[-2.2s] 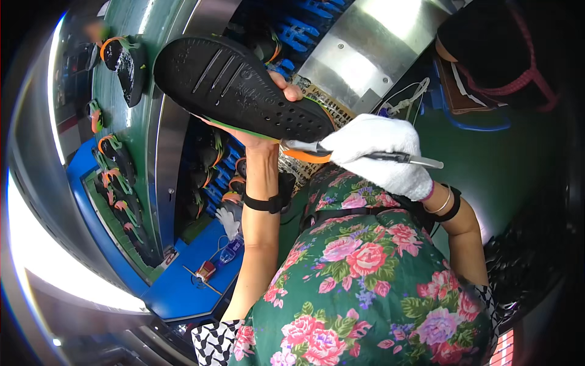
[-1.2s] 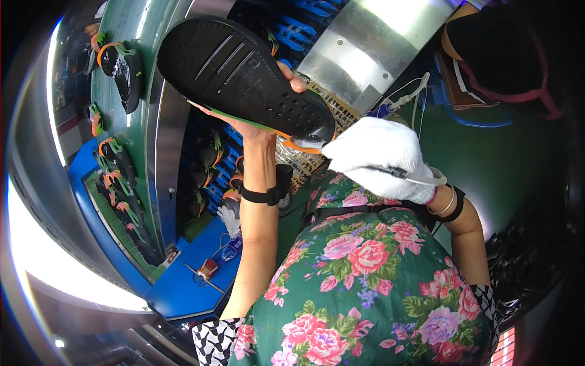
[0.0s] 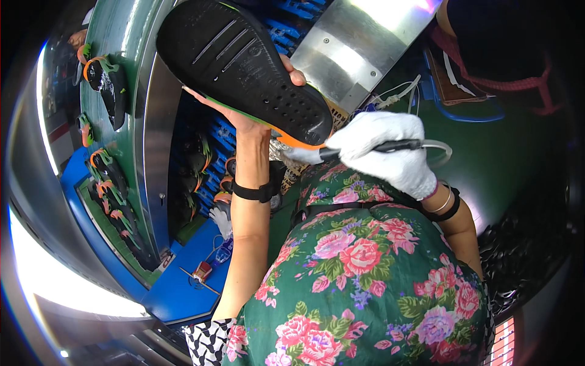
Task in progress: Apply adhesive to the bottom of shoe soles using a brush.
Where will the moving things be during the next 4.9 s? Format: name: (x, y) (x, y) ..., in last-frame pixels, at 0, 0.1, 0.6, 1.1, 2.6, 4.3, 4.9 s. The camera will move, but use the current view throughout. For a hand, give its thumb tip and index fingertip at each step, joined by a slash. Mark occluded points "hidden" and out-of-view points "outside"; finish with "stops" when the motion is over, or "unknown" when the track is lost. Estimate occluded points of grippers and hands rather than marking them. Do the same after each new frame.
black shoe sole with orange and green trim: (243, 73) (244, 71) (277, 73) (307, 85) (296, 85) (257, 67) (249, 66)
glue brush with feed tube: (352, 151) (356, 136) (342, 152) (336, 174) (352, 112) (314, 123) (322, 134)
left hand: (183, 100)/(262, 47) (185, 97)/(262, 46) (200, 64)/(297, 39) (252, 43)/(324, 55) (263, 103)/(316, 74) (247, 95)/(309, 59) (231, 80)/(287, 36)
right hand: (346, 157)/(344, 151) (352, 145)/(350, 139) (337, 163)/(326, 160) (335, 185)/(322, 182) (346, 119)/(329, 107) (312, 150)/(292, 137) (325, 152)/(313, 145)

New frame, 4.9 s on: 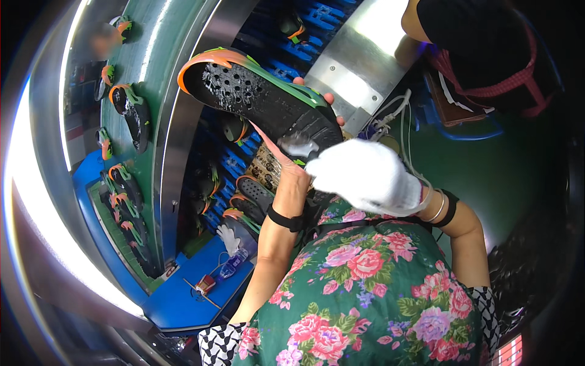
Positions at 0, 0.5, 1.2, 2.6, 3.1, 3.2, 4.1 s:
black shoe sole with orange and green trim: (263, 102) (264, 99) (291, 96) (320, 108) (248, 104) (233, 113) (110, 79)
glue brush with feed tube: (331, 169) (349, 166) (338, 191) (365, 115) (400, 145) (394, 139) (361, 143)
left hand: (246, 115)/(297, 75) (235, 122)/(299, 75) (243, 107)/(314, 78) (289, 112)/(329, 105) (219, 127)/(262, 99) (212, 132)/(247, 102) (126, 126)/(147, 84)
right hand: (333, 184)/(323, 179) (342, 182)/(340, 178) (343, 203)/(325, 198) (354, 133)/(335, 126) (407, 156)/(411, 146) (403, 145)/(403, 138) (357, 148)/(353, 141)

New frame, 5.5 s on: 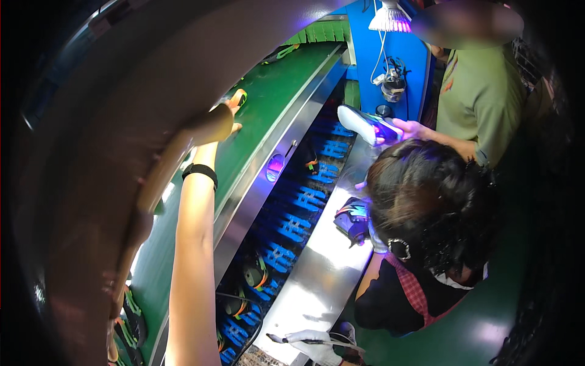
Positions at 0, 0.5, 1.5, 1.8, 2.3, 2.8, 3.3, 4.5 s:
black shoe sole with orange and green trim: (234, 101) (231, 105) (178, 235) (177, 345) outside outside outside outside
glue brush with feed tube: hidden (305, 338) (289, 363) outside outside outside outside outside
left hand: (242, 129)/(240, 107) (234, 129)/(237, 115) (171, 243)/(162, 231) (170, 344)/(174, 338) outside outside outside outside

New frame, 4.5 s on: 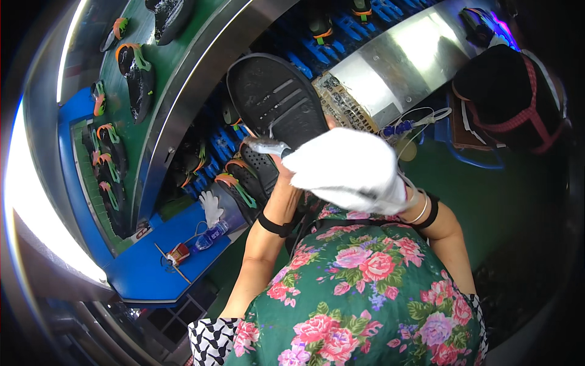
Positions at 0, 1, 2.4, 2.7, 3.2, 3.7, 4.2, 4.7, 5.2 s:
black shoe sole with orange and green trim: (285, 124) (273, 117) (247, 107) (246, 102) (247, 97) (245, 92) (249, 84) (257, 81) (264, 81)
glue brush with feed tube: (311, 167) (324, 176) (341, 167) (339, 169) (342, 163) (348, 163) (348, 168) (350, 173) (354, 175)
left hand: (281, 134)/(316, 120) (226, 132)/(295, 100) (196, 141)/(263, 86) (195, 134)/(268, 83) (197, 126)/(268, 77) (196, 123)/(276, 80) (195, 119)/(283, 74) (205, 118)/(288, 68) (211, 115)/(290, 66)
right hand: (312, 180)/(295, 168) (326, 189)/(315, 177) (339, 183)/(333, 176) (338, 182)/(329, 174) (341, 174)/(336, 165) (345, 172)/(340, 164) (344, 178)/(336, 172) (344, 186)/(335, 179) (356, 187)/(349, 181)

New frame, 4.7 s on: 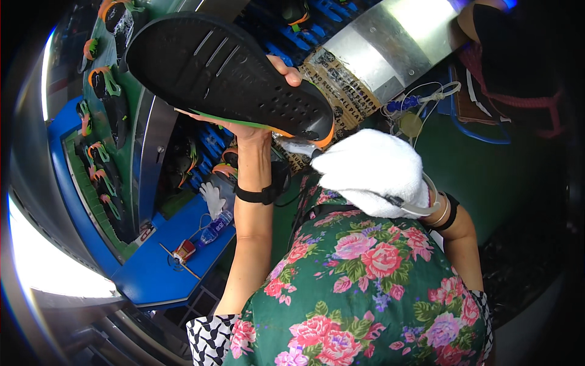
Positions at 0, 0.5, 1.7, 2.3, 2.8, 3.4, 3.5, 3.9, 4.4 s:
black shoe sole with orange and green trim: (229, 79) (236, 77) (279, 69) (338, 80) (347, 94) (323, 107) (328, 104) (319, 104) (313, 101)
glue brush with feed tube: (340, 171) (346, 171) (352, 163) (351, 177) (353, 161) (376, 114) (378, 118) (378, 136) (352, 121)
left hand: (181, 126)/(261, 59) (186, 122)/(262, 56) (193, 68)/(315, 38) (280, 41)/(348, 61) (335, 44)/(354, 70) (301, 88)/(333, 90) (304, 95)/(332, 93) (271, 100)/(313, 92) (272, 104)/(341, 83)
right hand: (335, 184)/(323, 180) (349, 184)/(339, 180) (345, 179)/(335, 173) (354, 196)/(342, 193) (352, 175)/(340, 177) (367, 122)/(361, 112) (366, 126)/(359, 117) (365, 144)/(359, 134) (358, 133)/(337, 121)

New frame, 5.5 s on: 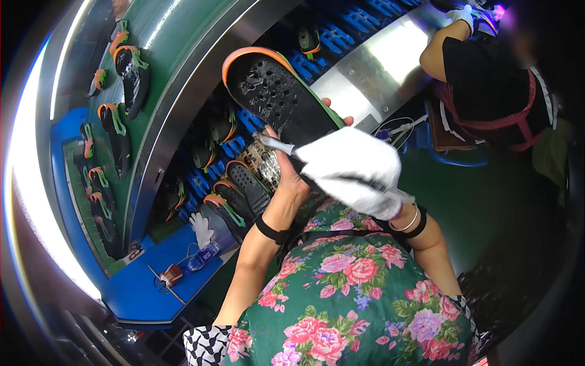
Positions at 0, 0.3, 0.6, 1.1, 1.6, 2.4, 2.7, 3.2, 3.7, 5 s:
black shoe sole with orange and green trim: (288, 112) (276, 110) (267, 112) (259, 113) (269, 114) (320, 115) (331, 118) (323, 114) (319, 136) (216, 138)
glue brush with feed tube: (315, 163) (318, 173) (318, 185) (328, 178) (332, 194) (330, 206) (329, 200) (329, 186) (374, 98) (377, 171)
left hand: (256, 131)/(316, 98) (254, 123)/(312, 95) (245, 121)/(298, 90) (234, 121)/(289, 86) (231, 126)/(295, 89) (278, 109)/(320, 108) (292, 113)/(317, 116) (284, 113)/(312, 115) (289, 128)/(331, 133) (189, 158)/(233, 126)
right hand: (322, 175)/(312, 162) (324, 179)/(315, 171) (319, 189)/(312, 182) (327, 190)/(321, 184) (331, 203)/(325, 197) (334, 214)/(319, 212) (332, 214)/(317, 213) (331, 199)/(321, 196) (361, 108)/(352, 101) (391, 174)/(390, 167)

